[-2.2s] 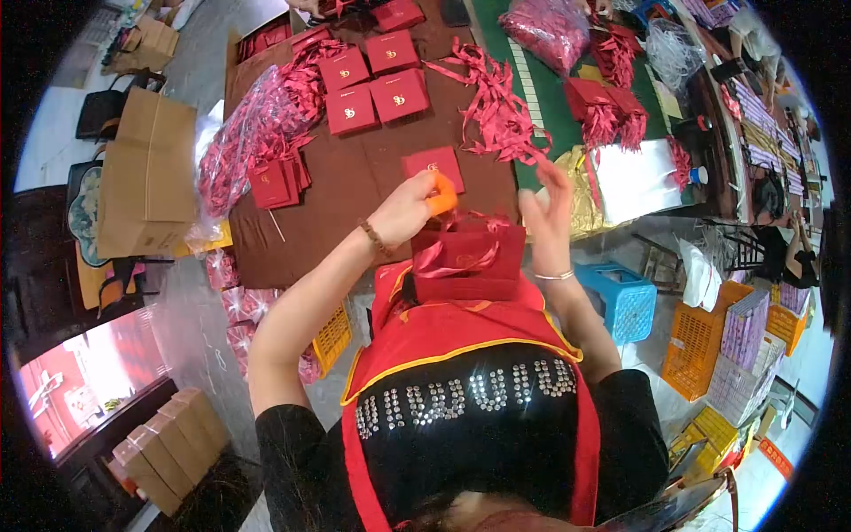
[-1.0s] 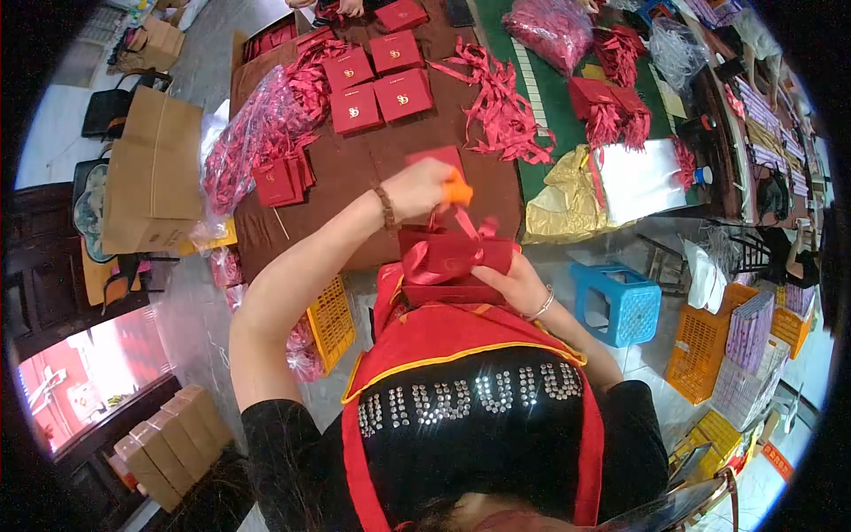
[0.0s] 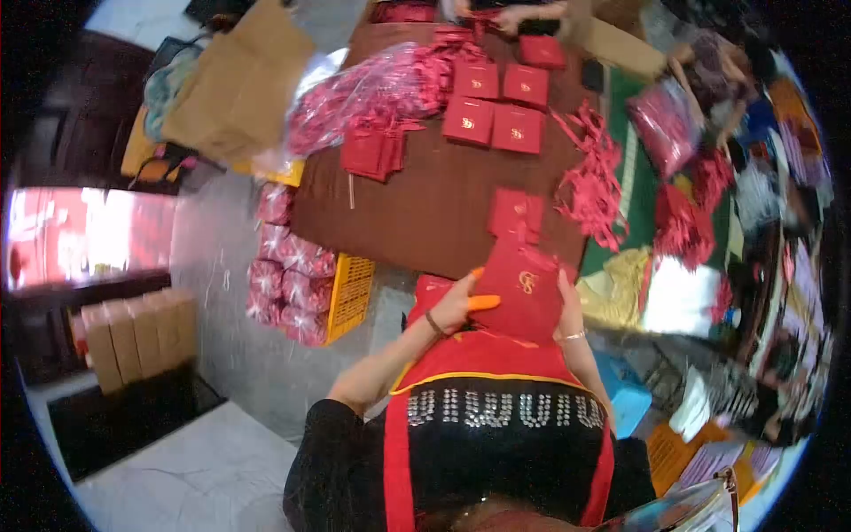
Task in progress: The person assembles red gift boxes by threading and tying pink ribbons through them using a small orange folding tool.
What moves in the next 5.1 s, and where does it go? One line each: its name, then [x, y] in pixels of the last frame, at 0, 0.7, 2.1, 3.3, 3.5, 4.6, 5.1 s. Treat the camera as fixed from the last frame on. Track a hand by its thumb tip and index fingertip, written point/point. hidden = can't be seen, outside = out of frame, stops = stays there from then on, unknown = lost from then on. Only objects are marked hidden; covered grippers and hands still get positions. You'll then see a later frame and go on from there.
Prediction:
red paper gift bag with gold logo: [520, 290] [354, 145] [365, 153] stops
red paper gift bag with gold logo: [516, 214] [516, 214] [521, 213] [560, 334] [564, 308] [615, 290] [601, 265]
pink satin ribbon: hidden hidden hidden [579, 207] [572, 208] [618, 196] [621, 194]
left hand: [496, 299]/[496, 269] [346, 176]/[339, 157] [509, 216]/[496, 197] [579, 216]/[570, 209] [561, 219]/[559, 210] [627, 169]/[638, 170] [611, 186]/[616, 184]
right hand: [563, 272]/[551, 266] [465, 235]/[460, 245] [532, 232]/[544, 231] [567, 325]/[565, 319] [573, 291]/[570, 288] [595, 218]/[577, 228] [620, 212]/[622, 218]

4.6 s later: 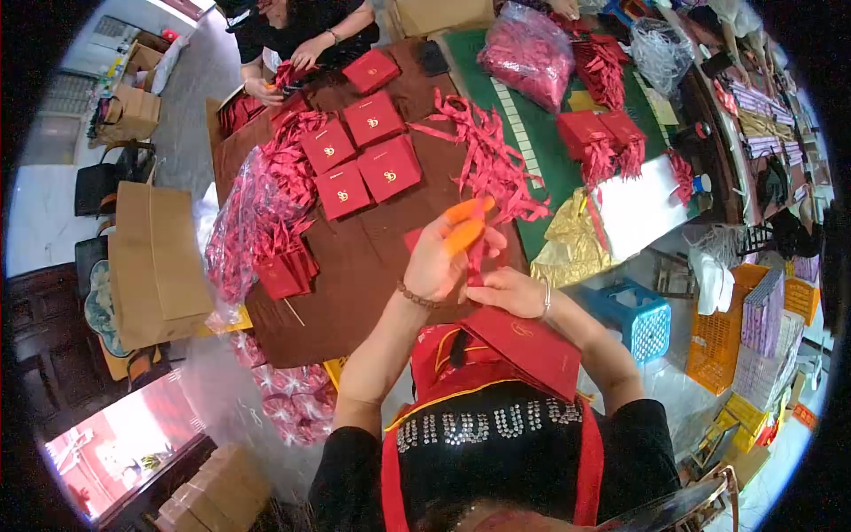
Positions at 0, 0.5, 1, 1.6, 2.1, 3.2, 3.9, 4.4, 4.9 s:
red paper gift bag with gold logo: [524, 348] [506, 340] [455, 401] [510, 426] [470, 427] [477, 424] [520, 400] [464, 409] [514, 399]
pink satin ribbon: [476, 257] [478, 252] [453, 314] [491, 344] [430, 328] hidden hidden hidden hidden
left hand: [470, 221]/[489, 203] [461, 257]/[469, 244] [441, 325]/[444, 316] [481, 351]/[488, 338] [421, 336]/[421, 319] [468, 366]/[465, 362] [509, 355]/[504, 352] [457, 354]/[454, 351] [489, 354]/[491, 343]
right hand: [467, 290]/[461, 298] [494, 258]/[504, 254] [477, 347]/[475, 324] [529, 366]/[520, 339] [507, 370]/[503, 354] [496, 362]/[488, 345] [530, 348]/[529, 330] [478, 352]/[478, 335] [519, 350]/[515, 335]

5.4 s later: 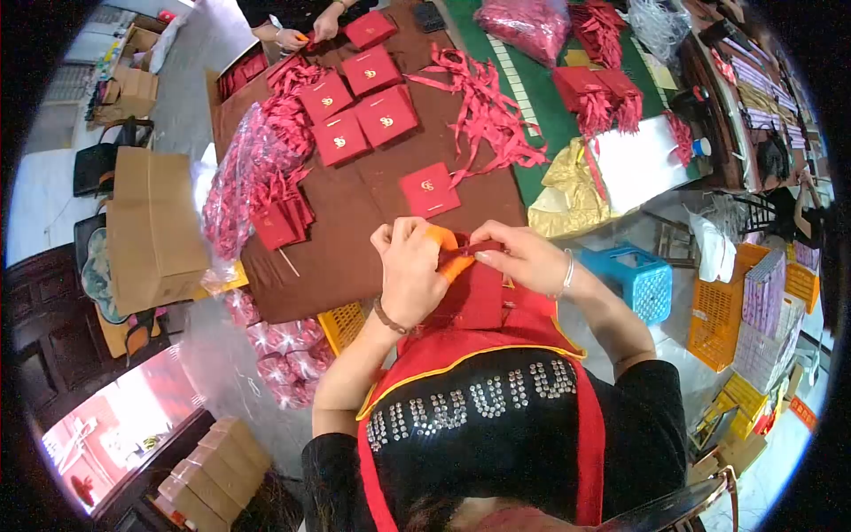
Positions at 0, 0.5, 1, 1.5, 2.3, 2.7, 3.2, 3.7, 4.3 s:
red paper gift bag with gold logo: [463, 283] [366, 328] [475, 351] [514, 387] [414, 433] [474, 407] [476, 382] [472, 371] [475, 366]
pink satin ribbon: [463, 251] [352, 310] [466, 331] [506, 375] [374, 420] [410, 390] [449, 379] [462, 366] [469, 358]
left hand: [463, 261]/[449, 238] [368, 290]/[372, 291] [488, 293]/[486, 296] [478, 358]/[486, 337] [338, 427]/[333, 412] [341, 389]/[333, 380] [389, 379]/[382, 354] [437, 348]/[436, 335] [443, 336]/[442, 334]
right hand: [482, 259]/[475, 245] [388, 306]/[380, 294] [498, 331]/[496, 316] [546, 353]/[541, 347] [410, 413]/[417, 401] [465, 383]/[473, 369] [472, 353]/[471, 340] [474, 332]/[474, 319] [471, 322]/[470, 312]

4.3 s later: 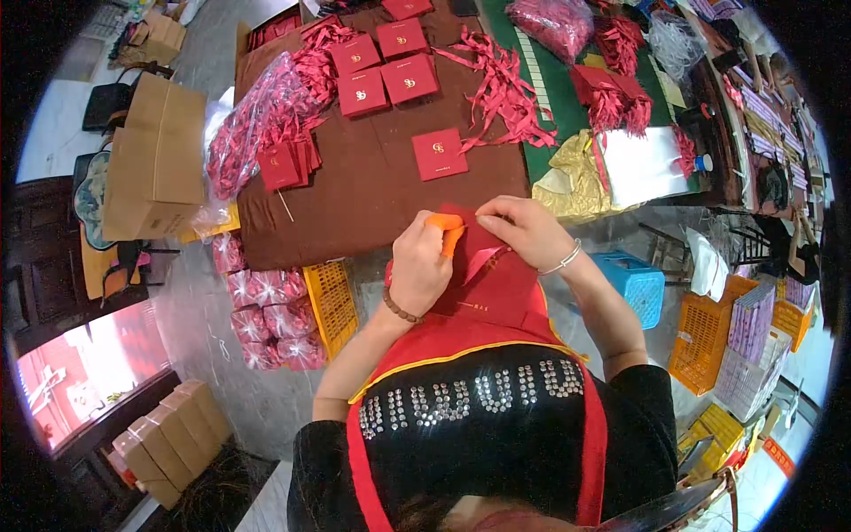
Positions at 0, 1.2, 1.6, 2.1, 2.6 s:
red paper gift bag with gold logo: [484, 273] [479, 286] [473, 292] [473, 301] [475, 305]
pink satin ribbon: [479, 262] [474, 275] [463, 280] [435, 288] [436, 293]
left hand: [454, 230]/[455, 224] [454, 253]/[450, 229] [453, 257]/[446, 239] [457, 252]/[466, 247] [465, 258]/[470, 251]
right hand: [484, 221]/[483, 217] [482, 242]/[475, 232] [480, 258]/[471, 248] [476, 271]/[479, 261] [479, 276]/[483, 266]

